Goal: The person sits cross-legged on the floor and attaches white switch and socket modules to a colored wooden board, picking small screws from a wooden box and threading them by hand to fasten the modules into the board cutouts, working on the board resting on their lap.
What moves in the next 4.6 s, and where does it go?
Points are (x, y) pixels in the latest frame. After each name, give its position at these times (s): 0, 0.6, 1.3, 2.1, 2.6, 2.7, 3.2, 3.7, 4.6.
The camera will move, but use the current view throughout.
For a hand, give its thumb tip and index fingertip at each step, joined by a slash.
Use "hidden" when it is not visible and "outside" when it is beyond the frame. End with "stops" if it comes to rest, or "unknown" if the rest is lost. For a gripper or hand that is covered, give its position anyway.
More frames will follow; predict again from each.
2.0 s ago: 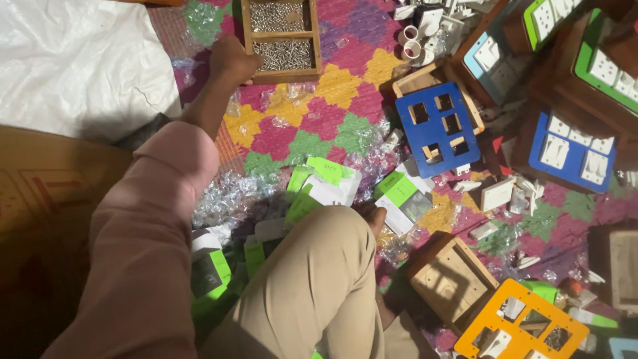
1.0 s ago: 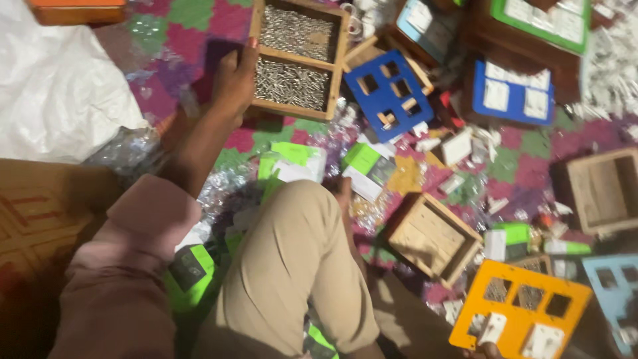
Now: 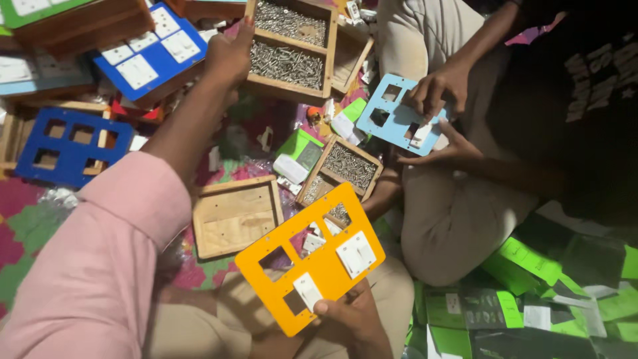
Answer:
two-compartment wooden screw box: (289, 44) (324, 6) hidden hidden hidden hidden hidden hidden hidden
yellow switchboard panel with white switches: (311, 257) (310, 256) (319, 246) (277, 277) (277, 281) (278, 282) (252, 285) (232, 250) (201, 224)
left hand: (249, 16)/(248, 52) outside/(284, 16) (254, 28)/(260, 22) (255, 358)/(263, 330) (248, 350)/(269, 328) (248, 348)/(268, 329) (226, 299)/(225, 263) (171, 299)/(194, 263) (156, 251)/(155, 239)
right hand: (319, 304)/(319, 260) (322, 298)/(318, 249) (325, 290)/(332, 241) (291, 323)/(290, 301) (306, 303)/(293, 298) (303, 303)/(292, 298) (240, 278)/(246, 280) (296, 234)/(304, 214) (345, 185)/(345, 183)

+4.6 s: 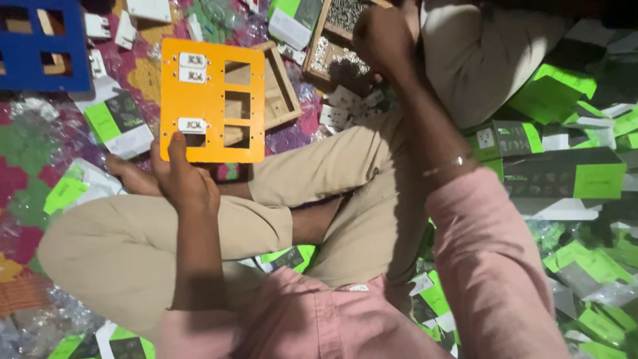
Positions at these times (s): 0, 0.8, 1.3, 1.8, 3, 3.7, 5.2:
yellow switchboard panel with white switches: (212, 102) (245, 105) (274, 121) (271, 123) (269, 110) (265, 132) (258, 136)
left hand: (176, 135)/(168, 125) (197, 131)/(197, 119) (238, 137)/(243, 131) (239, 136)/(242, 130) (250, 122)/(242, 109) (234, 142)/(234, 134) (224, 152)/(225, 145)
right hand: (356, 37)/(356, 34) (327, 42)/(333, 33) (257, 132)/(246, 121) (246, 133)/(241, 126) (257, 121)/(251, 112) (246, 147)/(236, 136) (240, 153)/(244, 143)

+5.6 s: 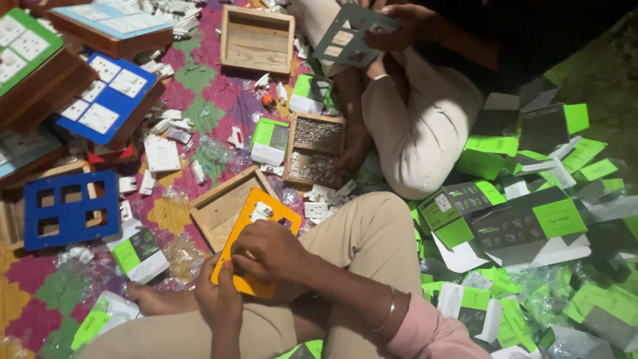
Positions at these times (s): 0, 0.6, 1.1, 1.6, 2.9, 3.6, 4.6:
yellow switchboard panel with white switches: (256, 242) (262, 222) (262, 227) (254, 243) stops
left hand: (227, 261)/(228, 254) (244, 226)/(239, 223) (243, 233)/(240, 229) (225, 255)/(227, 252) (221, 259)/(225, 253) stops
right hand: (237, 263)/(239, 254) (246, 230)/(246, 221) (243, 235)/(245, 230) (234, 262)/(235, 251) (231, 271)/(222, 258) (228, 262)/(226, 255) (230, 265)/(224, 257)

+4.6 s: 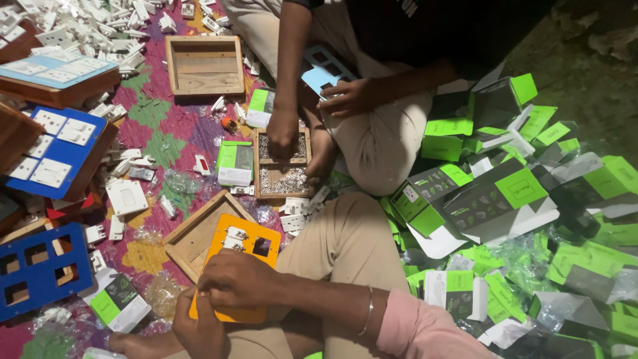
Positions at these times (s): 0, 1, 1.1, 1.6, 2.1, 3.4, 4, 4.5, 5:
left hand: (203, 292)/(207, 286) (202, 290)/(207, 286) (201, 290)/(206, 286) (202, 292)/(203, 285) (204, 290)/(208, 284) (212, 270)/(212, 269) stops
right hand: (211, 297)/(204, 290) (211, 295)/(204, 285) (207, 292)/(201, 284) (211, 299)/(198, 287) (214, 294)/(204, 279) (221, 272)/(216, 267) (223, 274)/(221, 264) (223, 276)/(218, 266) (220, 273)/(223, 264)

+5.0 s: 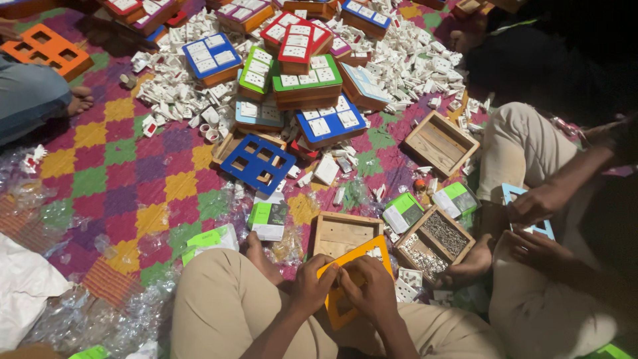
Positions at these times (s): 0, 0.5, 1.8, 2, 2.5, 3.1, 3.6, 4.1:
yellow switchboard panel with white switches: (355, 281) (355, 281) (357, 264) (357, 266) stops
left hand: (334, 264)/(333, 266) (333, 266)/(332, 266) (322, 240)/(328, 246) (323, 241)/(329, 248) (325, 242)/(329, 248) stops
right hand: (342, 273)/(348, 270) (342, 273)/(347, 269) (330, 254)/(335, 243) (332, 257)/(339, 241) (331, 258)/(340, 243) (330, 259)/(337, 245) (329, 258)/(340, 243) (327, 259)/(342, 235)

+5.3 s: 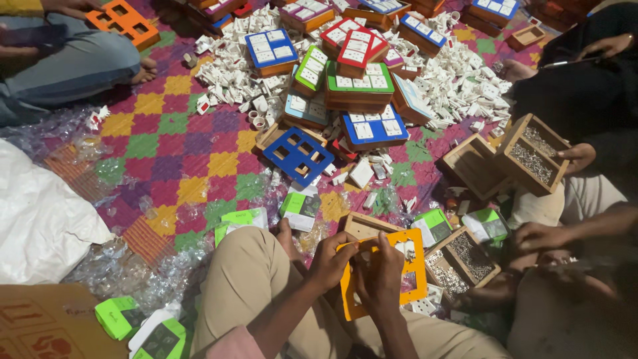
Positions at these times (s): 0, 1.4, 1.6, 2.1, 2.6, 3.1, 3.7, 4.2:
two-compartment wooden screw box: (535, 153) (535, 153) (535, 153) (535, 153) (535, 153) (535, 153) (554, 167) (535, 158)
yellow switchboard panel with white switches: (383, 273) (356, 269) (362, 281) (368, 301) (361, 309) (402, 294) (464, 275) (476, 273)
left hand: (357, 245)/(359, 250) (315, 249)/(317, 251) (331, 247)/(340, 249) (349, 257)/(352, 268) (333, 268)/(335, 268) (371, 244)/(371, 252) (528, 160)/(497, 174) (511, 160)/(500, 170)
right hand: (358, 258)/(382, 236) (478, 181)/(494, 145) (363, 250)/(365, 233) (352, 280)/(353, 272) (344, 295)/(354, 280) (451, 279)/(444, 274) (515, 296)/(497, 287) (518, 293)/(500, 289)

